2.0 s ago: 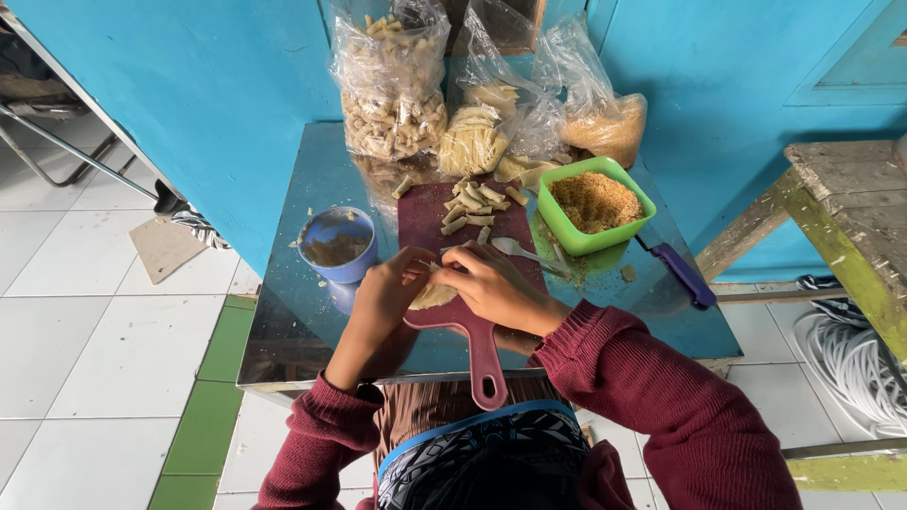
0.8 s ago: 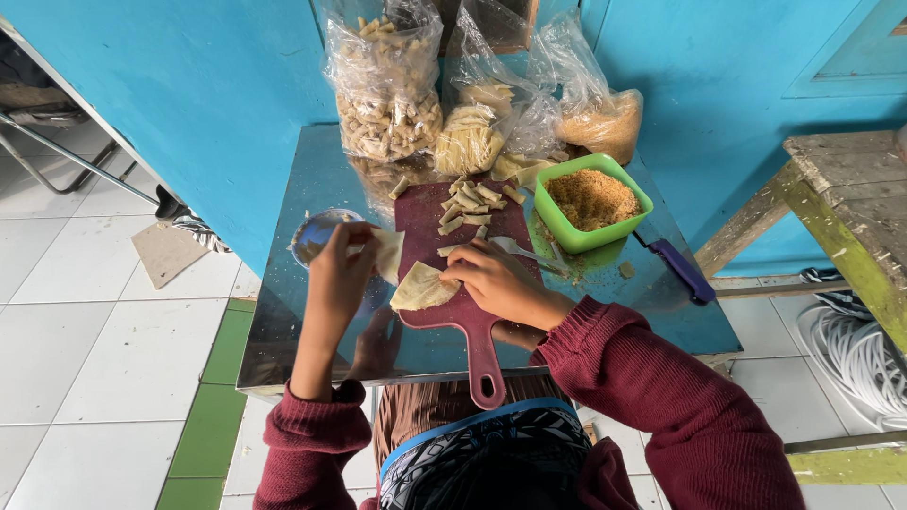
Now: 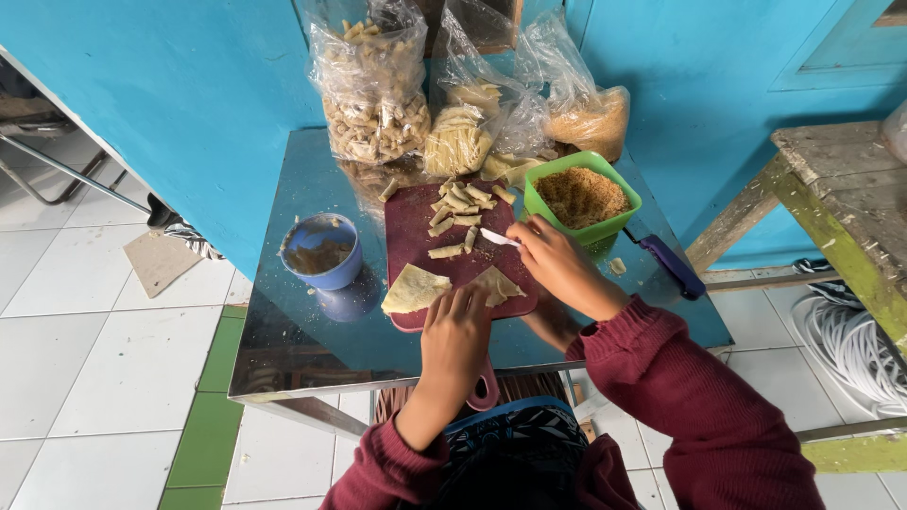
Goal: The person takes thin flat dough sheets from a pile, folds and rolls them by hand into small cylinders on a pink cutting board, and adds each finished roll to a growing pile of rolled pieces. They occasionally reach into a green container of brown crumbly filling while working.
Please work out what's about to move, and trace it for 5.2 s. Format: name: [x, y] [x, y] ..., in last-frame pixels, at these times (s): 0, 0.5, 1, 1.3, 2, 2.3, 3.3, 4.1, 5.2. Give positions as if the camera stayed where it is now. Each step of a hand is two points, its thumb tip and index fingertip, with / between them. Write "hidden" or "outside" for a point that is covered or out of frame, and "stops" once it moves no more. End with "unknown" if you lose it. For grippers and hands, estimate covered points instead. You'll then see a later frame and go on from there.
white plastic spoon: [509, 242] [511, 265] [507, 268] [516, 246] [501, 247] stops
thin dough wrapper: [495, 286] [492, 289] [488, 287] [493, 286] [498, 288] [498, 288] [476, 295] [484, 294] [485, 290]
left hand: [489, 307]/[486, 295] [485, 324]/[494, 301] [484, 321]/[495, 298] [485, 326]/[494, 302] [469, 298]/[459, 290] [477, 289]/[466, 289] [488, 307]/[465, 280] [469, 295]/[464, 280] [491, 298]/[479, 284]
right hand: [522, 249]/[514, 237] [526, 279]/[506, 273] [521, 280]/[500, 271] [536, 259]/[525, 243] [566, 216]/[560, 201] [558, 219]/[557, 211] [487, 301]/[486, 292] [495, 294]/[498, 289] [500, 295]/[500, 280]

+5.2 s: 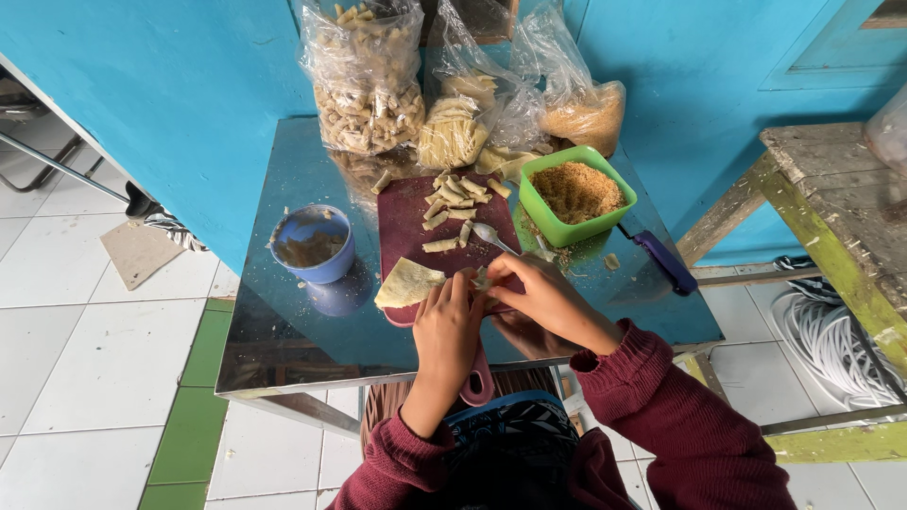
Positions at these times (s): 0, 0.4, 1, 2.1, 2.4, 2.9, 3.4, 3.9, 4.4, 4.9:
stack of thin dough sheets: [404, 283] [404, 283] [404, 283] [404, 283] [404, 283] [404, 283] [404, 283] [423, 283] [422, 279] [410, 287]
thin dough wrapper: [478, 285] [482, 286] [482, 283] [482, 281] [483, 279] [479, 276] [480, 267] [470, 263] hidden hidden
left hand: [484, 293]/[472, 279] [482, 306]/[474, 295] [475, 288]/[468, 286] [479, 300]/[476, 287] [476, 291]/[481, 273] [471, 282]/[473, 273] [468, 287]/[474, 268] [404, 284]/[412, 261] [422, 289]/[414, 284] [372, 249]/[368, 242]
right hand: [492, 290]/[493, 275] [506, 293]/[494, 289] [490, 308]/[490, 292] [499, 315]/[493, 298] [495, 293]/[493, 286] [484, 307]/[489, 284] [496, 289]/[488, 267] [487, 273]/[484, 262] [451, 238]/[454, 226] [456, 290]/[430, 282]

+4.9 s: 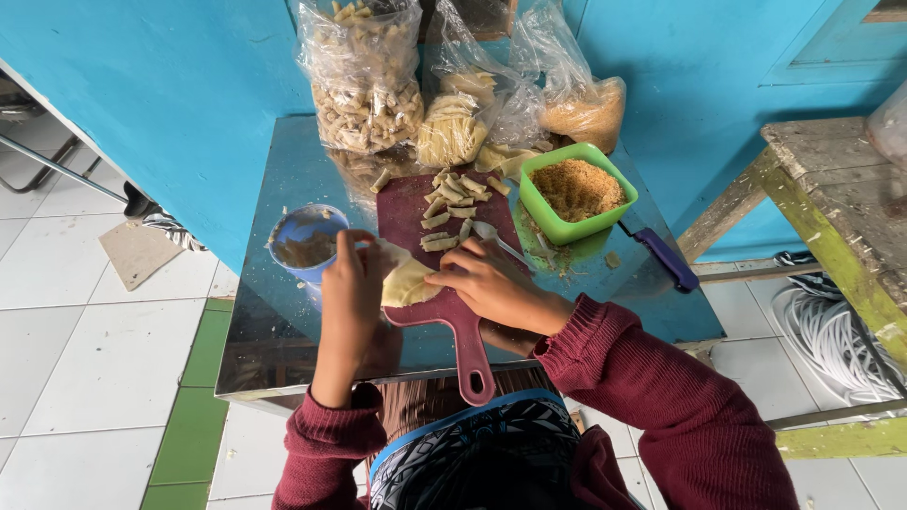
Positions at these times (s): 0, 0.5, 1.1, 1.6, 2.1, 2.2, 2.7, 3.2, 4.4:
white plastic spoon: [502, 245] [497, 240] [492, 255] [493, 263] [499, 226] [493, 232] [503, 243] stops
thin dough wrapper: [391, 256] [424, 247] [488, 283] [487, 288] [488, 284] [488, 284] [488, 287] [488, 287] [474, 284]
left hand: [371, 248]/[368, 241] [422, 242]/[419, 226] [491, 323]/[484, 290] [482, 320]/[476, 296] [476, 317]/[473, 296] [466, 312]/[467, 293] [463, 294]/[449, 294] [454, 297]/[456, 283] [467, 292]/[453, 280]
right hand: [456, 288]/[430, 281] [514, 245]/[512, 232] [525, 262]/[501, 250] [511, 277]/[491, 261] [518, 249]/[503, 226] [507, 249]/[497, 235] [553, 209]/[553, 200] [565, 181]/[565, 187] [488, 282]/[488, 275]

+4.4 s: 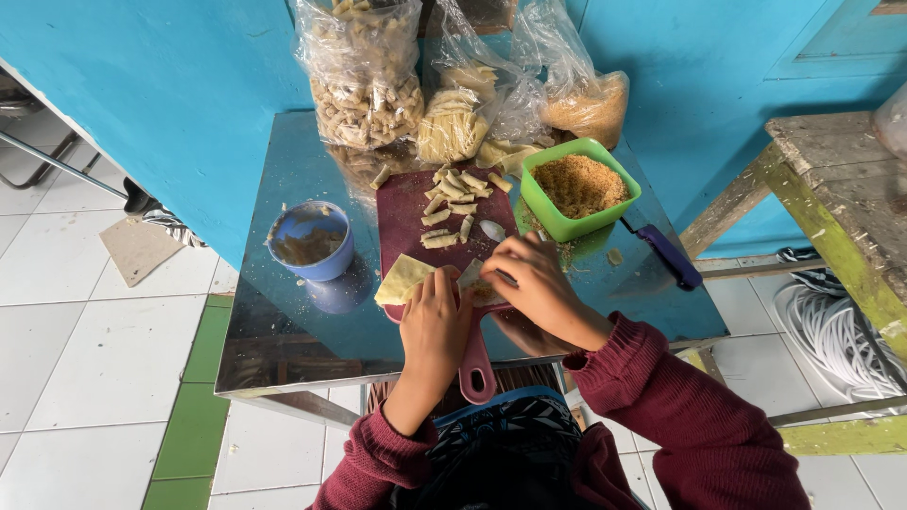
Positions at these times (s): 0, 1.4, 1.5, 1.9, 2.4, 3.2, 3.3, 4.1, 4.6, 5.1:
stack of thin dough sheets: [402, 279] [402, 279] [402, 279] [402, 279] [402, 279] [402, 279] [402, 279] [436, 278] [424, 277] [425, 284]
thin dough wrapper: [475, 280] [477, 278] [479, 283] [479, 275] [477, 274] [475, 270] [476, 268] [466, 262] [458, 262] [449, 263]
left hand: [468, 289]/[454, 277] [478, 305]/[471, 288] [475, 312]/[473, 290] [473, 285]/[465, 281] [465, 298]/[472, 277] [471, 282]/[467, 275] [471, 287]/[466, 278] [421, 275]/[430, 242] [422, 288]/[414, 276] [413, 285]/[413, 280]
right hand: [489, 278]/[489, 272] [487, 292]/[487, 288] [490, 293]/[488, 289] [489, 291]/[487, 285] [493, 308]/[488, 290] [490, 302]/[485, 285] [489, 301]/[485, 283] [489, 275]/[477, 250] [465, 202]/[461, 183] [452, 275]/[460, 262]

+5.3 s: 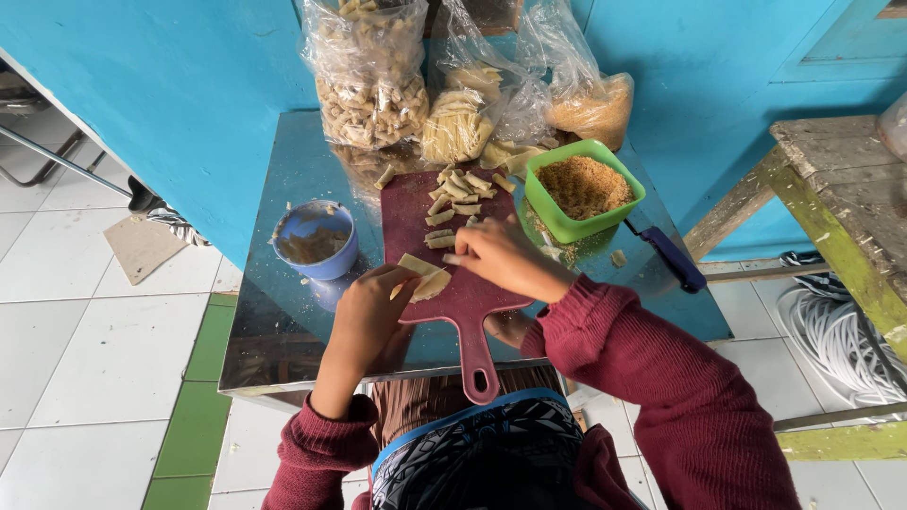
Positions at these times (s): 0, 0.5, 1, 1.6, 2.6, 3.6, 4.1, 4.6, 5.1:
white plastic spoon: [506, 237] [506, 237] [505, 238] [494, 251] [504, 236] hidden hidden hidden hidden
blue plastic cup: [316, 238] [316, 238] [316, 238] [316, 238] [316, 238] [431, 254] [439, 266] [419, 258] [422, 255]
stack of thin dough sheets: [431, 283] [409, 283] [417, 280] stops
thin dough wrapper: [418, 266] [395, 250] [440, 263] [492, 278] [496, 281] hidden hidden [484, 292] [484, 292]
left hand: [414, 283]/[417, 278] [380, 252]/[381, 255] [424, 234]/[413, 245] [497, 312]/[502, 288] [491, 312]/[498, 282] [450, 291]/[386, 254] [458, 306]/[394, 269] [432, 292]/[368, 251] [437, 299]/[393, 249]
right hand: [455, 257]/[464, 251] [433, 312]/[417, 293] [517, 243]/[514, 232] [514, 263]/[504, 246] [540, 240]/[514, 234] [460, 274]/[424, 254] [462, 294]/[425, 288] [507, 273]/[456, 272] [495, 278]/[457, 276]

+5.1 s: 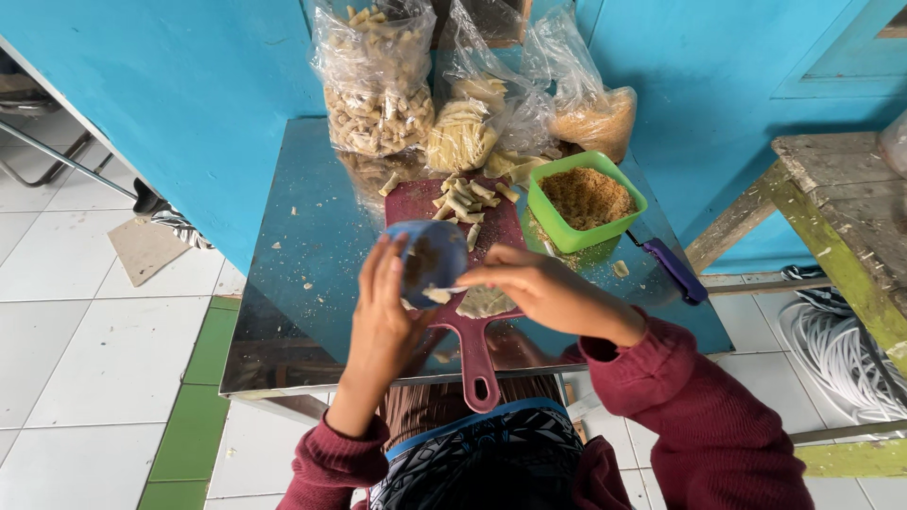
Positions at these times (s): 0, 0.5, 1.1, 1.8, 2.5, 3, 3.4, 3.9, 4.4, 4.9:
white plastic spoon: hidden hidden hidden [502, 274] [500, 258] [509, 247] [493, 270] [496, 270] [494, 273] [504, 233]
blue plastic cup: [425, 262] [444, 272] [392, 252] [323, 243] stops
left hand: [439, 306]/[397, 255] [455, 316]/[436, 299] [413, 293]/[340, 237] [392, 282]/[324, 239] [474, 324]/[479, 303] [462, 321]/[467, 306] stops
right hand: [497, 286]/[460, 284] [472, 305]/[445, 293] [505, 292]/[468, 278] [513, 311]/[483, 274] [518, 289]/[488, 260] [534, 265]/[514, 238] [520, 283]/[487, 273] [513, 301]/[491, 271] [512, 315]/[488, 275] [535, 264]/[515, 230]

